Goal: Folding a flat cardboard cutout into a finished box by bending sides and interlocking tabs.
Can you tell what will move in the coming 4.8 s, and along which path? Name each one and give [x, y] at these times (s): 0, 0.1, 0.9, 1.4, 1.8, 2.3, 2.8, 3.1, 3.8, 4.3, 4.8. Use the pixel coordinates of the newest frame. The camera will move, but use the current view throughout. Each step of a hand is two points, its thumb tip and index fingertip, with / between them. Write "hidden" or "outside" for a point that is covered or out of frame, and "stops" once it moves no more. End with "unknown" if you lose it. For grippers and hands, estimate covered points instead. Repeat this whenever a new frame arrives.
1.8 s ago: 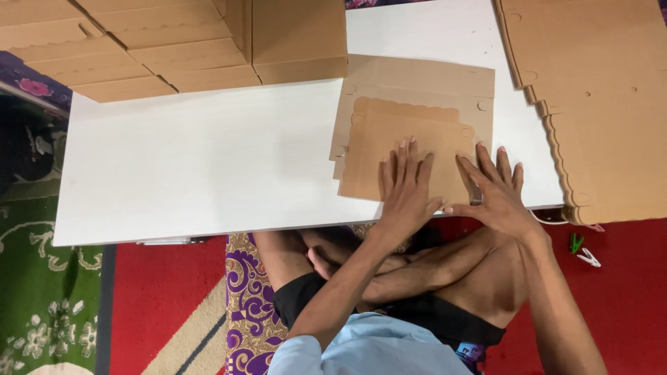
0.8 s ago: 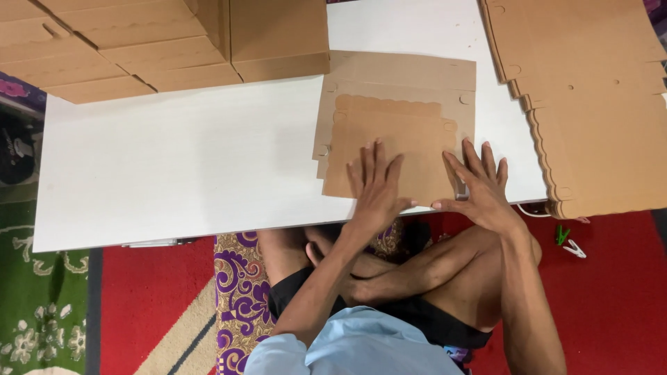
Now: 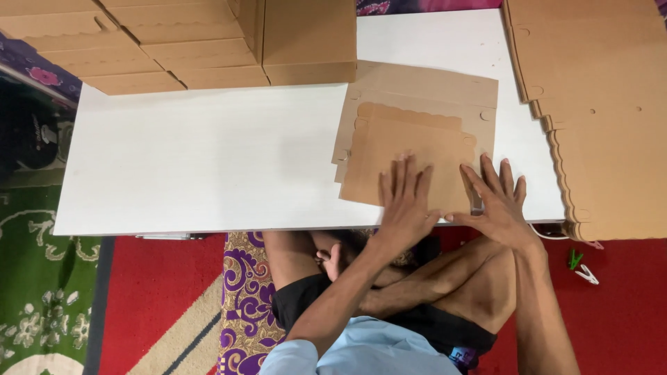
left hand: [441, 214]/[430, 168] [443, 210]/[446, 172] [361, 201]/[341, 156] [445, 211]/[448, 176] [424, 211]/[410, 170] [359, 192]/[330, 154] [437, 209]/[443, 177] [437, 213]/[429, 173] [359, 192]/[325, 154] [419, 219]/[447, 180] [427, 212]/[418, 170]

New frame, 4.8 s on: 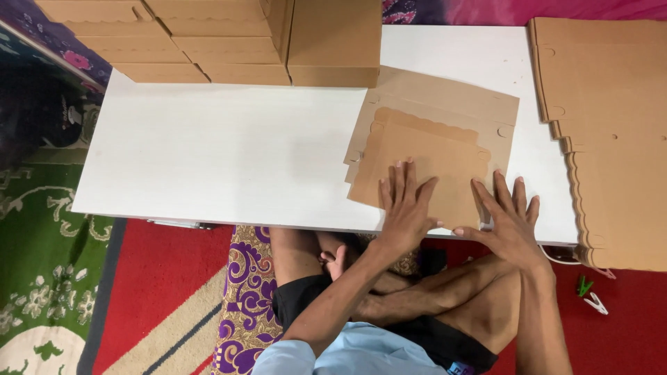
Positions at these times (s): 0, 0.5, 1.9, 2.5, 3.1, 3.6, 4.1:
left hand: [439, 223]/[434, 179] [379, 199]/[355, 158] [419, 211]/[394, 170] [380, 202]/[363, 159] [445, 222]/[439, 176] [374, 199]/[343, 155] [440, 218]/[428, 175]

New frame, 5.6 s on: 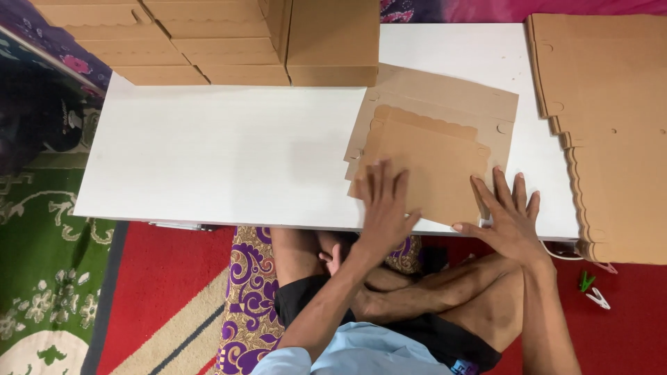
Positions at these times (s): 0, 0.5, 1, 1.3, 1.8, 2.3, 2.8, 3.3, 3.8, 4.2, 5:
left hand: [421, 211]/[407, 170] [438, 220]/[424, 171] [369, 197]/[358, 153] [450, 218]/[441, 174] [438, 219]/[427, 168] [367, 194]/[347, 157] [444, 217]/[469, 186] [422, 208]/[409, 164] [378, 197]/[362, 151] [462, 218]/[464, 188] [373, 195]/[357, 155]

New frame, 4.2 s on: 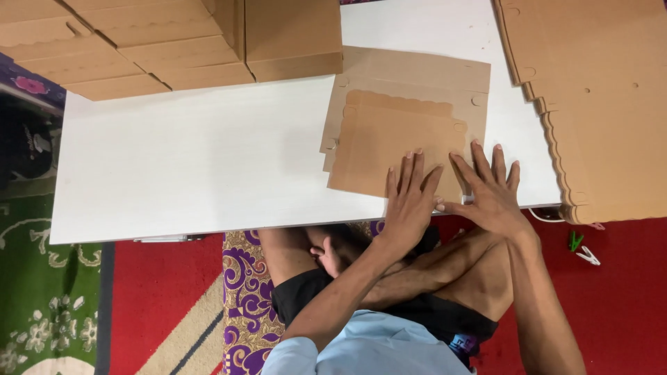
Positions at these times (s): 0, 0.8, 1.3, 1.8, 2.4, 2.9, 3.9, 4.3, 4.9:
left hand: [440, 199]/[439, 168] [349, 186]/[328, 148] [440, 197]/[443, 168] [415, 196]/[406, 162] [370, 187]/[359, 154] [442, 201]/[435, 166] [346, 188]/[313, 146] [439, 201]/[428, 156] [422, 201]/[406, 155]

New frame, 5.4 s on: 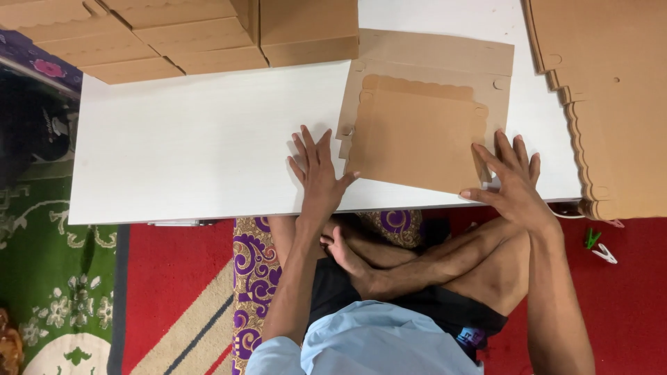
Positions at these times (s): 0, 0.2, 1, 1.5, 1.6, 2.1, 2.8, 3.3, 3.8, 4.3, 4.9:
left hand: [359, 170]/[329, 131] [409, 179]/[390, 133] [434, 190]/[415, 134] [363, 178]/[331, 128] [357, 175]/[324, 127] [458, 190]/[450, 142] [381, 175]/[355, 129] [363, 172]/[358, 140] [362, 173]/[361, 146] stops
right hand: [463, 193]/[474, 145] [463, 192]/[474, 144] [458, 195]/[470, 148] [460, 194]/[471, 148] [460, 194]/[472, 147] [458, 194]/[470, 147] [461, 196]/[470, 147] [461, 179]/[469, 140] [369, 172]/[385, 164] [366, 173]/[384, 167] [376, 175]/[392, 170]

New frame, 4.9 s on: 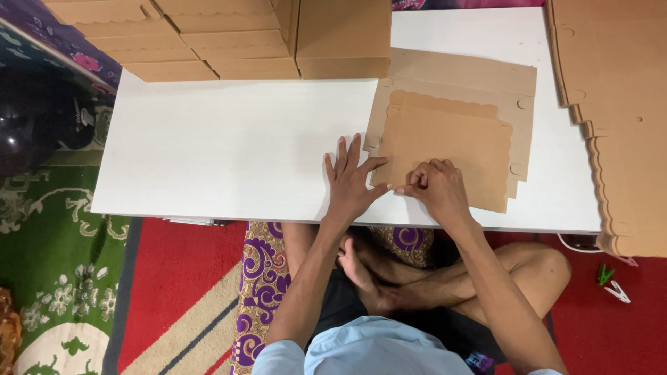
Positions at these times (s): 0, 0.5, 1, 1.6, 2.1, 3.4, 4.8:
left hand: [390, 185]/[387, 160] [393, 184]/[387, 160] [387, 187]/[387, 161] [393, 186]/[388, 163] [394, 188]/[388, 164] [390, 188]/[388, 162] [445, 193]/[432, 158]
right hand: [398, 190]/[414, 186] [475, 207]/[494, 206] [392, 186]/[405, 181] [402, 190]/[418, 189] [479, 207]/[496, 206] [415, 193]/[437, 190] [485, 209]/[505, 206]

